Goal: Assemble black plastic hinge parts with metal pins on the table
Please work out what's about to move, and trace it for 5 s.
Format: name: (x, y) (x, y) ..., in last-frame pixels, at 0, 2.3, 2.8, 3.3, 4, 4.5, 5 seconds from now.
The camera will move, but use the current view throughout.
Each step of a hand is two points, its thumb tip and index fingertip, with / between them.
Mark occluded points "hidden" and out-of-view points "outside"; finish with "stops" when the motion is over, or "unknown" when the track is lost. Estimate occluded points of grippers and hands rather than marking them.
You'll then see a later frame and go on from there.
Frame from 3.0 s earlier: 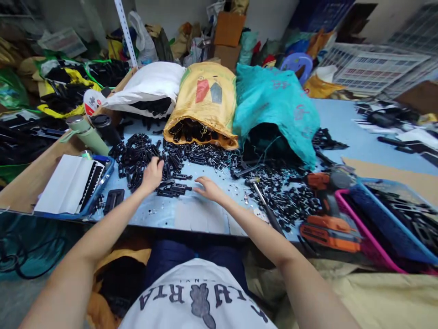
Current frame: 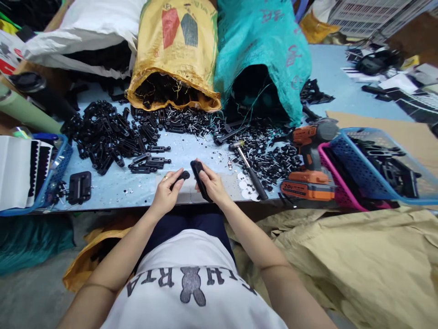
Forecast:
short black plastic link: (181, 177) (169, 187) (171, 192) (170, 194) (169, 198) stops
long black plastic hinge bar: (201, 180) (185, 184) (185, 186) (190, 188) (179, 185) stops
white paper booklet with black strips: (21, 172) (21, 172) (21, 172) (21, 172) (21, 172) (1, 171) outside
left hand: (182, 179)/(185, 168) (172, 191)/(164, 178) (174, 195)/(165, 181) (190, 194)/(192, 181) (135, 160)/(134, 153) (26, 160)/(11, 146) (22, 164)/(10, 154)

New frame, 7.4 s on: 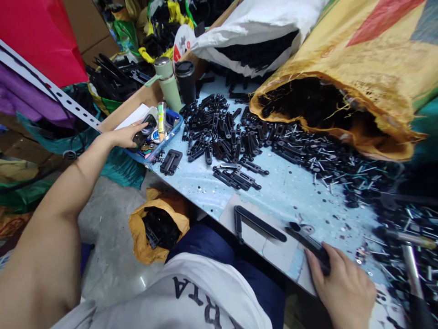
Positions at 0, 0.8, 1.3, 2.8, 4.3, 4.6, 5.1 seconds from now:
black plastic hinge arm: (309, 243) (309, 243) (308, 244) (308, 242) (285, 258) (282, 255) (288, 254)
white paper booklet with black strips: (133, 119) (124, 123) (129, 119) (137, 126) (160, 139) stops
left hand: (139, 148)/(148, 123) (150, 114)/(146, 107) (148, 133)/(150, 118) (158, 133)/(155, 128) (280, 266)/(288, 238) (282, 268)/(290, 236) (284, 258)/(285, 237)
right hand: (307, 250)/(326, 244) (308, 252)/(325, 243) (309, 252)/(327, 244) (308, 252)/(324, 243) (299, 277)/(305, 273) (298, 275)/(304, 268) (309, 271)/(310, 267)

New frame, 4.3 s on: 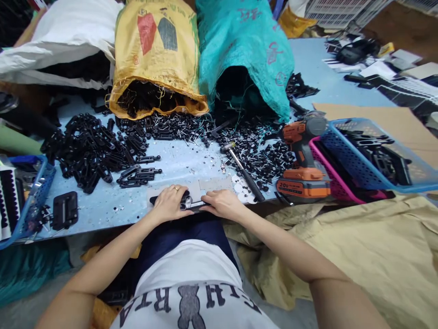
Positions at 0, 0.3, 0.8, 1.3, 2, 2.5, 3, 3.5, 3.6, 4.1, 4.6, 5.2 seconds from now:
long black plastic hinge bar: (168, 198) (167, 197) (167, 198) (188, 194) (188, 194) (188, 193) (187, 194) (188, 195) (192, 194) (194, 193) (211, 232) (170, 148)
black plastic hinge arm: (199, 204) (196, 204) (196, 200) (212, 200) (216, 200) (216, 200) (216, 200) (207, 201) (206, 201) (212, 198) hidden hidden
left hand: (193, 212)/(188, 191) (192, 212)/(186, 189) (190, 206)/(185, 192) (200, 157)/(201, 150) (177, 171)/(177, 169) (166, 190)/(168, 189) (168, 193)/(170, 192) (179, 203)/(181, 190) (194, 209)/(193, 192) (196, 207)/(192, 193) (186, 236)/(211, 221) (183, 152)/(175, 141)
right hand: (201, 209)/(206, 203) (199, 208)/(203, 201) (198, 202)/(202, 198) (213, 204)/(216, 197) (242, 152)/(241, 150) (204, 188)/(208, 185) (204, 198)/(203, 194) (208, 206)/(205, 193) (208, 206)/(205, 192) (209, 204)/(219, 196) (224, 205)/(198, 192) (169, 111)/(172, 108)

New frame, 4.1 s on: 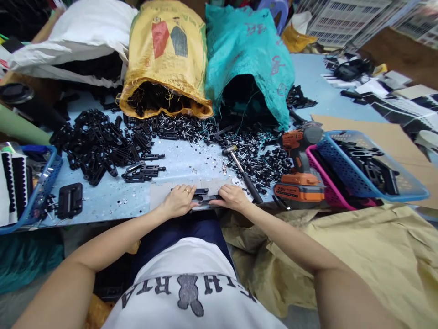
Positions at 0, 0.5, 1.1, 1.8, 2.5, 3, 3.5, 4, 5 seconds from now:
long black plastic hinge bar: (195, 192) (213, 225) (174, 148) stops
short black plastic link: hidden hidden hidden hidden (171, 181) (153, 169) (193, 181) (186, 184) hidden
long black plastic hinge bar: hidden hidden hidden (190, 143) (202, 185) (200, 182) (205, 188) (197, 182) (174, 192)
left hand: (198, 205)/(194, 192) (193, 225)/(214, 215) (186, 152)/(180, 142) (129, 141)/(120, 140) (177, 182)/(171, 179) (165, 172)/(156, 172) (194, 186)/(194, 176) (188, 184)/(189, 171) (186, 193)/(188, 185)
right hand: (210, 203)/(220, 196) (226, 200)/(202, 188) (176, 113)/(178, 110) (201, 148)/(205, 147) (202, 193)/(201, 177) (197, 187)/(196, 175) (205, 175)/(199, 168) (195, 186)/(191, 168) (214, 174)/(218, 170)

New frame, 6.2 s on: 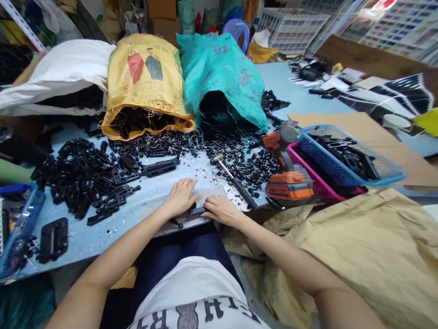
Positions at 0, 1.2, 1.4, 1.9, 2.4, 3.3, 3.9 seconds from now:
long black plastic hinge bar: hidden (181, 211) (182, 212) (183, 209) (183, 212) (173, 215) (187, 235)
black plastic hinge arm: (201, 212) (204, 223) (204, 223) (204, 223) (204, 223) (204, 223) (203, 238)
left hand: (199, 194)/(197, 181) (163, 210)/(164, 208) (166, 210)/(168, 208) (168, 212)/(167, 206) (198, 219)/(196, 205) (179, 226)/(175, 230) (190, 229)/(182, 230)
right hand: (201, 217)/(207, 210) (206, 163)/(205, 160) (204, 188)/(201, 186) (204, 209)/(197, 206) (203, 219)/(197, 206) (168, 223)/(161, 215) (213, 238)/(218, 226)

